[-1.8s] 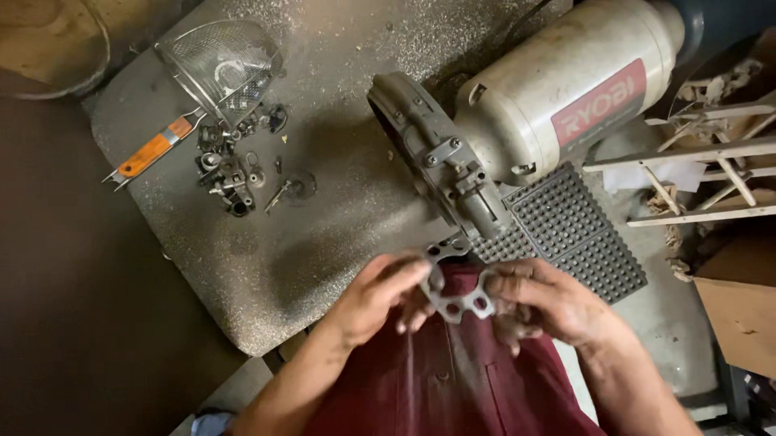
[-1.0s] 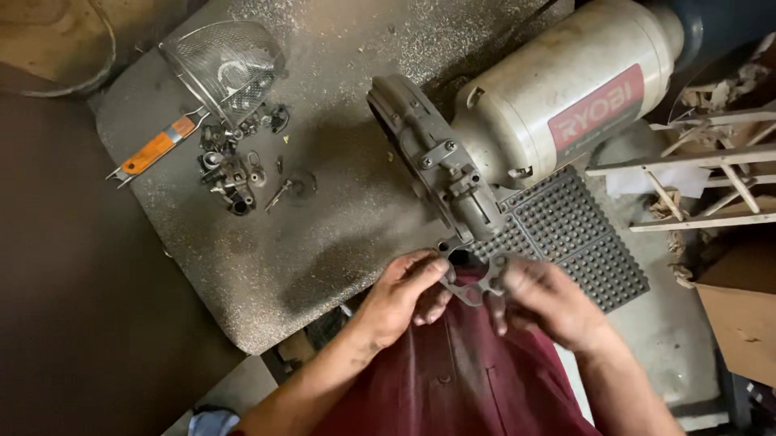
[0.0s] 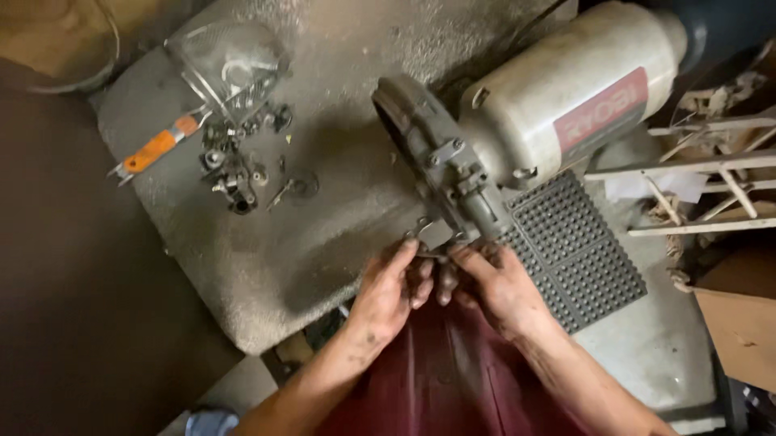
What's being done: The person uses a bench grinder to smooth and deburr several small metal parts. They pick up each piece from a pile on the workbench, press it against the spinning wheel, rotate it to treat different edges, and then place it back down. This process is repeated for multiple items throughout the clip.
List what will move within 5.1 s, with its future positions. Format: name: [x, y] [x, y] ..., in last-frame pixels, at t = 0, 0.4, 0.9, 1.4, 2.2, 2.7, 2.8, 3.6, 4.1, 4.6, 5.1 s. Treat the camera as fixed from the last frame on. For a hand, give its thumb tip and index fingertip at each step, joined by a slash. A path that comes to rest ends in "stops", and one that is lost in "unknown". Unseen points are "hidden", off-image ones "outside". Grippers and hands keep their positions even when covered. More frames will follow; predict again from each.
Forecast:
horseshoe-shaped metal bracket with holes: [436, 248] [437, 251] [445, 268] [442, 241] [439, 253] [448, 264] [448, 272] [438, 252] [450, 253] [463, 262] [466, 260]
left hand: [417, 237]/[420, 248] [417, 239]/[423, 249] [403, 261]/[430, 266] [424, 231]/[425, 240] [424, 254]/[424, 259] [443, 292]/[444, 283] [423, 253]/[434, 260] [421, 232]/[438, 231] [422, 228]/[429, 235] [432, 249]/[444, 247] [433, 251]/[443, 253]
right hand: [444, 243]/[441, 265] [437, 245]/[437, 269] [473, 287]/[471, 309] [469, 246]/[465, 255] [470, 243]/[467, 260] [464, 267]/[477, 294] [470, 266]/[482, 299] [473, 249]/[459, 263] [482, 242]/[492, 253] [486, 252]/[495, 261] [497, 244]/[495, 257]

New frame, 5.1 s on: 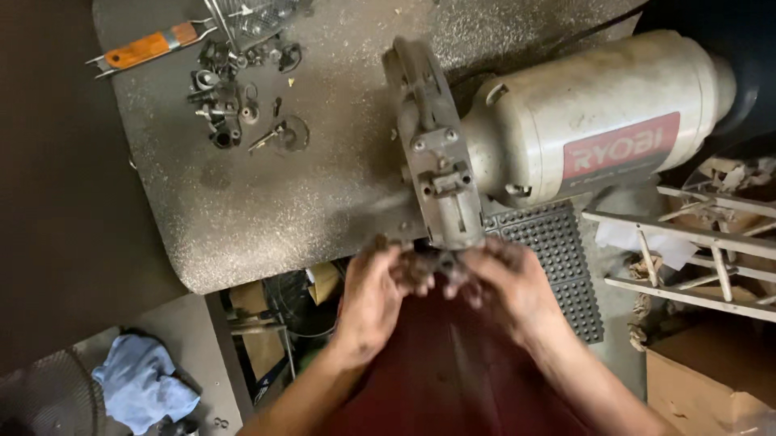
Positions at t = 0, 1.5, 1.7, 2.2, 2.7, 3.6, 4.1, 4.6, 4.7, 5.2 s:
horseshoe-shaped metal bracket with holes: [428, 262] [447, 287] [452, 291] [436, 265] [428, 274] [407, 248] [404, 244] [394, 245] [384, 262] [410, 236]
left hand: [397, 242]/[407, 247] [405, 299]/[410, 287] [411, 287]/[434, 281] [425, 252]/[435, 243] [421, 274]/[433, 261] [397, 228]/[398, 257] [397, 229]/[394, 248] [385, 226]/[394, 253] [378, 252]/[381, 269] [405, 225]/[409, 237]
right hand: [464, 255]/[458, 267] [486, 288]/[448, 307] [471, 289]/[463, 289] [444, 246]/[441, 258] [443, 276]/[439, 284] [437, 261]/[429, 273] [426, 258]/[417, 291] [418, 249]/[401, 287] [412, 276]/[396, 314] [431, 247]/[414, 269]

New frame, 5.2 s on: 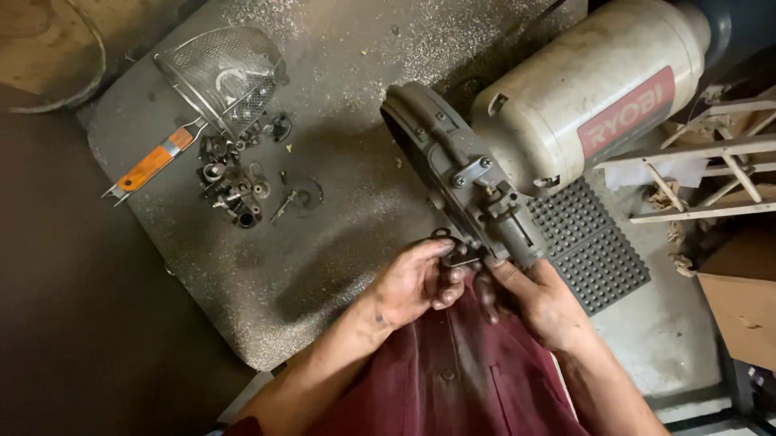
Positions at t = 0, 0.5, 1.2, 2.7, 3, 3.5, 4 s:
horseshoe-shaped metal bracket with holes: [461, 253] [462, 287] [475, 269] [474, 262] [477, 266] [483, 276] [474, 264]
left hand: [450, 244]/[457, 253] [437, 299]/[453, 310] [450, 231]/[448, 244] [450, 239]/[445, 255] [449, 244]/[453, 264] [450, 255]/[456, 274] [451, 249]/[458, 268]
right hand: [488, 258]/[478, 283] [492, 314]/[476, 326] [512, 259]/[510, 278] [509, 253]/[506, 288] [516, 258]/[507, 279] [520, 276]/[504, 296] [491, 271]/[487, 281]

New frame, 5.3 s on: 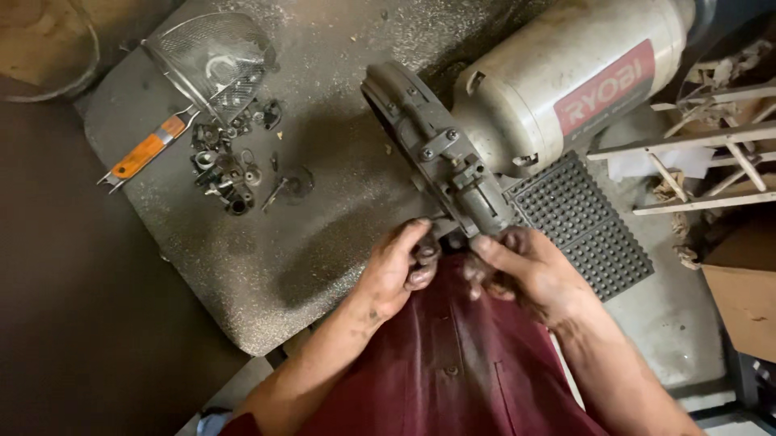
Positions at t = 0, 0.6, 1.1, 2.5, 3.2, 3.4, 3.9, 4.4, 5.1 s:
horseshoe-shaped metal bracket with holes: [447, 243] [449, 248] [443, 252] [452, 247] [457, 248] [459, 245] [457, 249] [455, 252] [466, 271]
left hand: [427, 221]/[435, 236] [431, 229]/[438, 244] [424, 231]/[428, 242] [432, 229]/[440, 240] [428, 227]/[429, 242] [432, 226]/[436, 236] [428, 231]/[430, 242] [425, 239]/[431, 247] [436, 272]/[442, 276]
right hand: [472, 241]/[471, 275] [485, 241]/[483, 263] [482, 234]/[480, 260] [481, 243]/[469, 265] [479, 240]/[477, 251] [484, 235]/[485, 252] [480, 235]/[477, 250] [475, 236]/[468, 256] [493, 266]/[482, 295]

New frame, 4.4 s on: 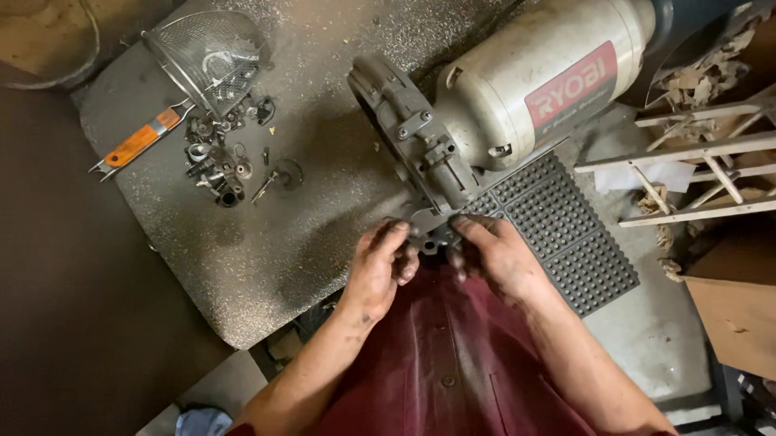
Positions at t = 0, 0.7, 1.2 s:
horseshoe-shaped metal bracket with holes: [434, 239] [443, 256] [423, 243]
left hand: [406, 226]/[412, 234] [415, 257]/[422, 263] [409, 263]/[408, 250]
right hand: [453, 223]/[446, 243] [468, 250]/[458, 279] [450, 245]/[447, 254]

